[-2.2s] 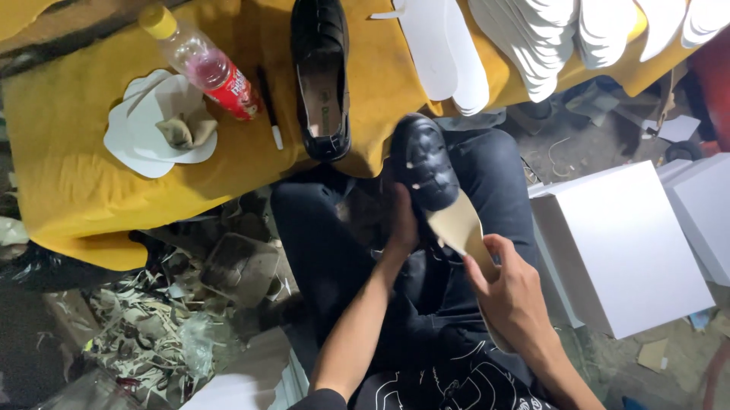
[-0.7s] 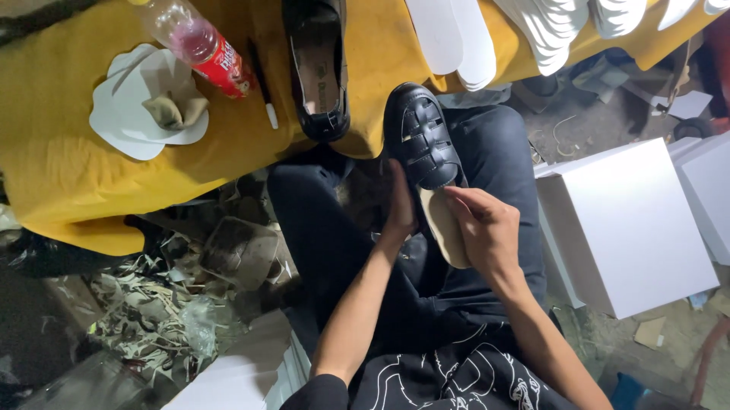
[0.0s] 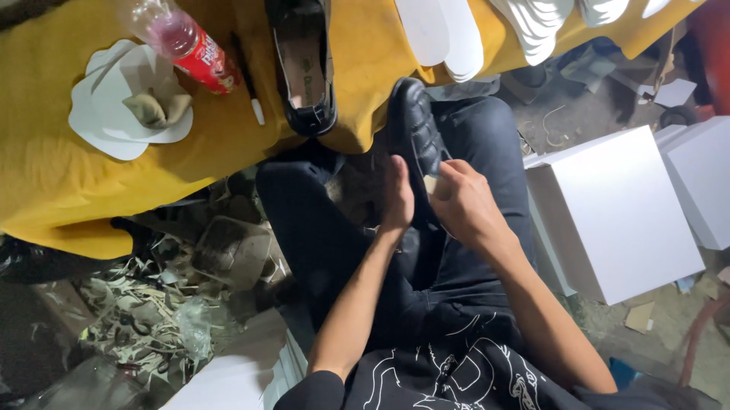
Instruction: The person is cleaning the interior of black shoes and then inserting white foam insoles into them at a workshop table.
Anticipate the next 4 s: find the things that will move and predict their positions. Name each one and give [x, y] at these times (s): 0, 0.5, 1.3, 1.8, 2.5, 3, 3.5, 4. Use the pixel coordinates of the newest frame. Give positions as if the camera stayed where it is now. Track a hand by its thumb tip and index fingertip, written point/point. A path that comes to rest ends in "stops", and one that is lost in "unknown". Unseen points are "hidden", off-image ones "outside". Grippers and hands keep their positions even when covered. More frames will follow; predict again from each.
black woven leather shoe: [416, 148] [407, 145] [411, 150] [424, 154] [427, 153] [420, 151] [409, 148] [399, 146]
white and beige foam insole: [432, 184] [420, 174] [422, 203] [424, 209] [425, 207] [432, 200] [425, 196] [413, 190]
left hand: [395, 164]/[397, 153] [384, 157]/[385, 149] [374, 130]/[405, 134] [395, 142]/[425, 144] [412, 142]/[430, 135] [401, 157]/[403, 150] [391, 150]/[402, 135] [367, 149]/[404, 136]
right hand: [433, 198]/[436, 179] [422, 195]/[429, 179] [404, 198]/[415, 182] [418, 239]/[415, 209] [423, 237]/[424, 194] [426, 188]/[436, 188] [435, 177]/[440, 172] [412, 196]/[419, 171]

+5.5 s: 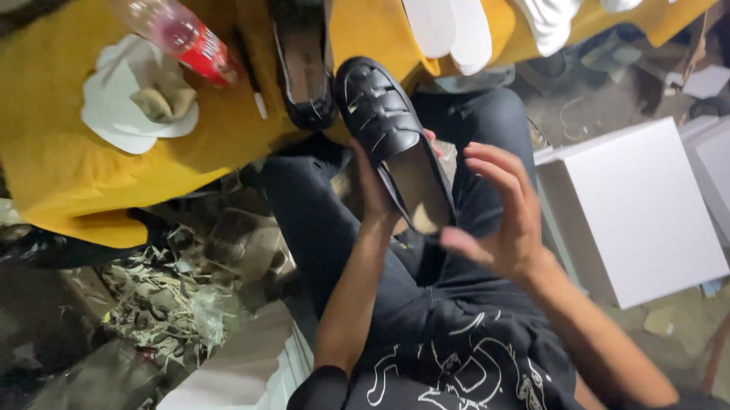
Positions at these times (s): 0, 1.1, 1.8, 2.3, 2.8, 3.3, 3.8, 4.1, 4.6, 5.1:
black woven leather shoe: [395, 146] outside outside outside stops
black woven leather shoe: [303, 57] [303, 57] [303, 57] [303, 57] [303, 57] [303, 57] [299, 69] [301, 73] [363, 120] [348, 119]
white and beige foam insole: [415, 188] hidden hidden [361, 14] stops
white and beige foam insole: [430, 25] [430, 25] [430, 25] [430, 25] outside outside [468, 91] [384, 156] [384, 178] [373, 161]
left hand: [366, 140]/[412, 119] [394, 171]/[400, 166] [388, 173]/[393, 168] [376, 170]/[383, 162] [368, 169]/[372, 160] [326, 145]/[350, 136] [318, 138]/[338, 108] [301, 108]/[330, 87] [355, 169]/[364, 146] [356, 169]/[379, 149]
right hand: [433, 241]/[465, 166] [338, 33]/[336, 8] [346, 15]/[355, 7] outside [464, 15]/outside outside [493, 160]/[494, 135] [429, 204]/[433, 167] [413, 212]/[422, 185] [383, 192]/[389, 158]

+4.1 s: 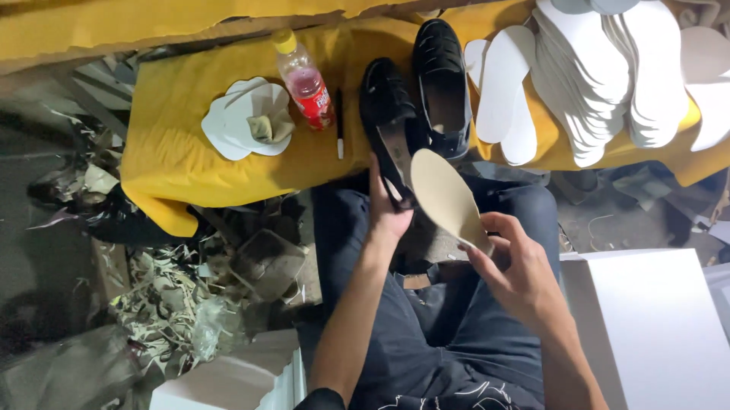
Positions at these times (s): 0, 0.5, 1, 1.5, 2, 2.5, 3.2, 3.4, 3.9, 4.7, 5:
black woven leather shoe: [390, 131] [423, 181] [418, 177] [440, 183] [447, 179] [460, 187] [429, 178] [432, 179] [430, 178] [422, 183] [419, 182]
white and beige foam insole: [449, 203] [444, 226] [440, 212] [450, 224] [452, 236] [453, 249] [440, 237] [445, 239] [441, 237] [435, 244] [432, 238]
left hand: [377, 156]/[402, 147] [400, 219]/[411, 202] [405, 216]/[429, 206] [403, 230]/[419, 221] [416, 221]/[443, 217] [420, 213]/[445, 213] [408, 211]/[430, 211] [409, 211]/[438, 229] [403, 216]/[430, 221] [401, 226]/[421, 214] [404, 223]/[430, 218]
right hand: [470, 256]/[479, 227] [454, 260]/[465, 241] [432, 236]/[444, 211] [439, 247]/[449, 231] [445, 213]/[454, 221] [467, 228]/[464, 228] [460, 252]/[464, 231] [473, 250]/[468, 229] [459, 243]/[455, 235] [445, 269]/[446, 241] [442, 266]/[444, 239]

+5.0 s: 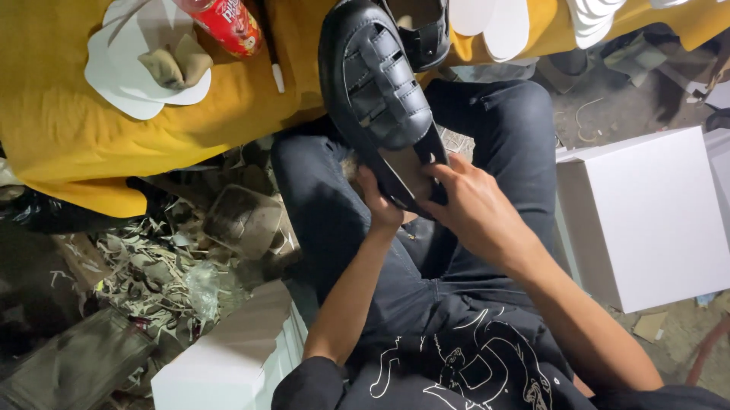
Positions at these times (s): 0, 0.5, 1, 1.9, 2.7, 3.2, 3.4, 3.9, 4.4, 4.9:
black woven leather shoe: [382, 108] [380, 98] [390, 95] [370, 87] outside stops
white and beige foam insole: [408, 174] [400, 164] [398, 150] hidden [336, 2] stops
white scalloped toe insert: [133, 68] [133, 68] [133, 68] [133, 68] [133, 68] [130, 63] [133, 64] [11, 88] [371, 135] [361, 125]
left hand: [371, 165]/[402, 154] [357, 149]/[389, 162] [370, 150]/[406, 142] [340, 118]/[375, 116] [143, 98]/[134, 105] [127, 72]/[106, 123] [128, 94]/[116, 116] outside/[1, 118] [376, 207]/[245, 140] [336, 170]/[271, 125]
right hand: [423, 206]/[422, 173] [424, 197]/[428, 189] [426, 177]/[422, 167] [385, 140]/[365, 110] [352, 140]/[339, 94] [391, 197]/[383, 177] [387, 206]/[379, 186] [387, 203]/[377, 186] [411, 177]/[439, 71] [389, 156]/[410, 46]

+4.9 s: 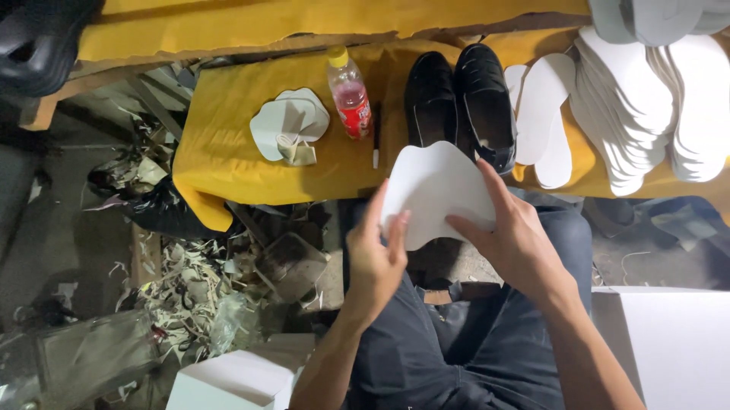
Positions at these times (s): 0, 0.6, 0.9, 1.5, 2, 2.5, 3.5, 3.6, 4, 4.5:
white scalloped toe insert: [437, 196] [431, 181] [434, 185] [435, 189] [437, 185] [435, 110] [428, 107] stops
left hand: [411, 220]/[381, 178] [425, 212]/[388, 163] [423, 218]/[381, 169] [427, 237]/[377, 179] [430, 219]/[409, 185] [440, 123]/[424, 121] [418, 137]/[404, 101] [413, 134]/[411, 107] [414, 121]/[404, 110] [417, 122]/[405, 107]
right hand: [451, 222]/[482, 156] [440, 239]/[477, 145] [452, 241]/[477, 148] [440, 235]/[477, 152] [451, 213]/[464, 162] [451, 114]/[461, 109] [456, 124]/[463, 99] [459, 118]/[462, 105] [456, 112]/[456, 114] [453, 113]/[453, 119]

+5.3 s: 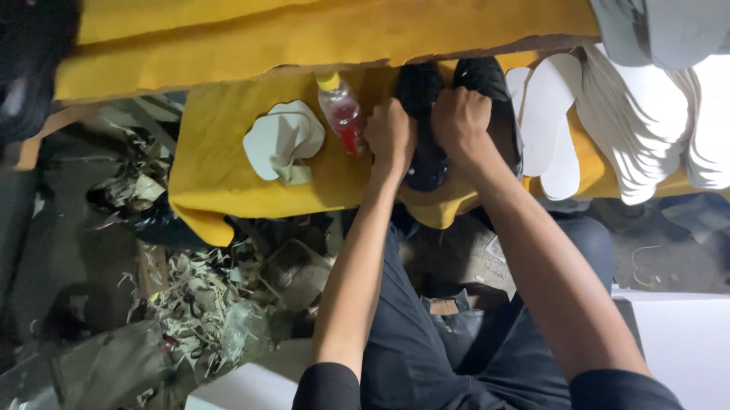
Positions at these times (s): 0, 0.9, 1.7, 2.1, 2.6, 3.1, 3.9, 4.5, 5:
white scalloped toe insert: [274, 145] [277, 135] [270, 125] [271, 127] [279, 136] [486, 227] [494, 227] [492, 201] [505, 122]
left hand: [399, 114]/[398, 115] [270, 166]/[267, 145] [266, 142]/[263, 136] [268, 148]/[260, 144] [266, 165]/[272, 151] [479, 309]/[435, 235] [477, 289]/[435, 233] [488, 251]/[458, 221] [494, 132]/[480, 147]
right hand: [452, 104]/[451, 111] [551, 283]/[546, 269] [549, 285]/[543, 272] [547, 285]/[543, 271] [535, 286]/[531, 273] [504, 271]/[532, 195] [514, 287]/[542, 182] [525, 247]/[551, 179] [518, 116]/[529, 124]

